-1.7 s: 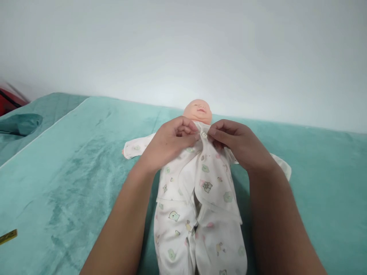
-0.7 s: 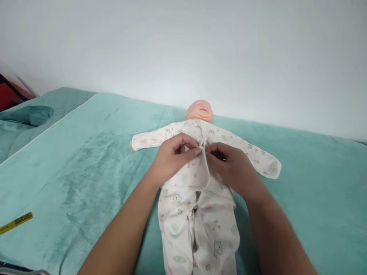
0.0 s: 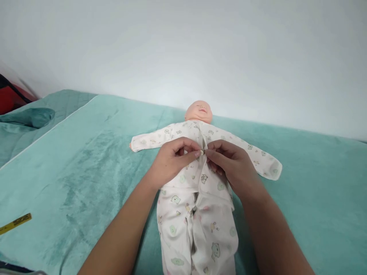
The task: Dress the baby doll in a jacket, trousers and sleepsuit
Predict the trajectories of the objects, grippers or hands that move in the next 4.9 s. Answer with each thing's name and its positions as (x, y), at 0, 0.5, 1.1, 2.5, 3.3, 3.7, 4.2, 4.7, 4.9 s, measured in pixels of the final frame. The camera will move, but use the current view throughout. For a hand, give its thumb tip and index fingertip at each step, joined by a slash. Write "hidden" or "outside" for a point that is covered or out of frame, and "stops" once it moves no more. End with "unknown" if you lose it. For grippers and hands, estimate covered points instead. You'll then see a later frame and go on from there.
white printed baby jacket: (198, 154) (198, 155) (199, 152) (199, 154) (197, 161) (200, 170) (198, 175) stops
left hand: (201, 153)/(199, 152) (201, 152)/(198, 151) (201, 155)/(200, 152) (202, 156)/(202, 150) (174, 179)/(178, 177) (161, 196)/(164, 193) (147, 199)/(148, 202) (146, 205)/(143, 208) (143, 203)/(141, 207)
right hand: (204, 152)/(207, 155) (206, 150)/(205, 153) (199, 159)/(205, 152) (205, 148)/(207, 152) (206, 185)/(209, 185) (222, 213)/(219, 206) (231, 224)/(232, 231) (242, 234)/(238, 233) (234, 234)/(229, 232)

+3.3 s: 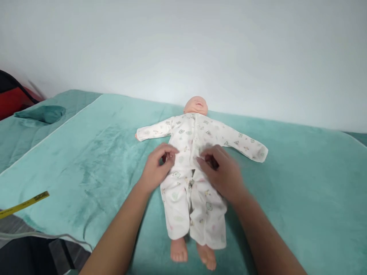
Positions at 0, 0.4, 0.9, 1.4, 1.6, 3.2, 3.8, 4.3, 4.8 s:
white printed baby jacket: (194, 140) (196, 147) (195, 150) (194, 150) (195, 150) (195, 143) stops
white printed baby trousers: (194, 205) (194, 205) (194, 205) (194, 205) (194, 205) (194, 205) (194, 205) (194, 205) (192, 194)
left hand: (176, 157)/(179, 155) (165, 172)/(168, 171) (154, 174)/(154, 177) (152, 178)/(151, 180) (151, 176)/(149, 179) (132, 140)/(131, 132) (151, 135)/(146, 128) (139, 153)/(136, 142) (172, 248)/(171, 229)
right hand: (202, 160)/(204, 161) (214, 180)/(213, 177) (222, 188)/(223, 194) (230, 193)/(226, 193) (223, 194)/(220, 194) unknown

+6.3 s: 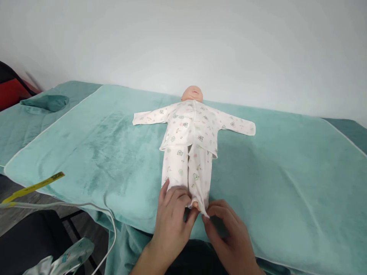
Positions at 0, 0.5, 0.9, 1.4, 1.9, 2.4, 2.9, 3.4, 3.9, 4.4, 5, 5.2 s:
left hand: (193, 205)/(195, 208) (185, 211)/(190, 208) (182, 215)/(188, 210) (161, 198)/(168, 192) (171, 131)/(177, 126) (166, 132)/(170, 120) (168, 129)/(171, 125) (174, 127)/(173, 117) (165, 123)/(165, 120) stops
right hand: (209, 220)/(207, 223) (205, 219)/(197, 216) (210, 226)/(203, 223) (218, 193)/(215, 196) (213, 129)/(211, 131) (216, 133)/(213, 132) (214, 133)/(210, 136) (207, 131)/(204, 122) (211, 124)/(210, 121) (193, 112)/(196, 109) (195, 112)/(195, 109) (195, 108)/(195, 108)

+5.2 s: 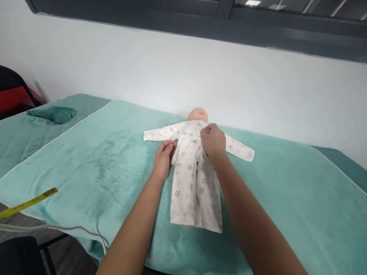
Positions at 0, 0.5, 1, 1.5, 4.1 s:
left hand: (174, 145)/(173, 143) (173, 145)/(174, 143) (174, 146)/(174, 144) (177, 172)/(181, 164) unknown
right hand: (204, 132)/(204, 132) (201, 137)/(197, 134) (201, 156)/(194, 148) (215, 239)/(209, 216) (241, 245)/(230, 237)

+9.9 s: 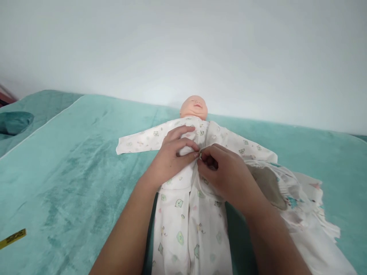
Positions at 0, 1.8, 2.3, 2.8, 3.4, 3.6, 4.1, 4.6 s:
white printed baby jacket: (196, 151) (214, 153) (204, 142) (178, 149) (170, 154) (169, 156) (162, 157) (165, 154)
baby doll: (193, 159) (193, 159) (193, 159) (194, 154) (206, 155) (206, 157) (200, 156) (196, 155)
left hand: (195, 153)/(199, 154) (153, 130)/(153, 127) (149, 131)/(153, 129) (149, 128)/(154, 126) (144, 126)/(149, 117) (146, 134)/(154, 124) (150, 142)/(148, 115) (146, 136)/(152, 133)

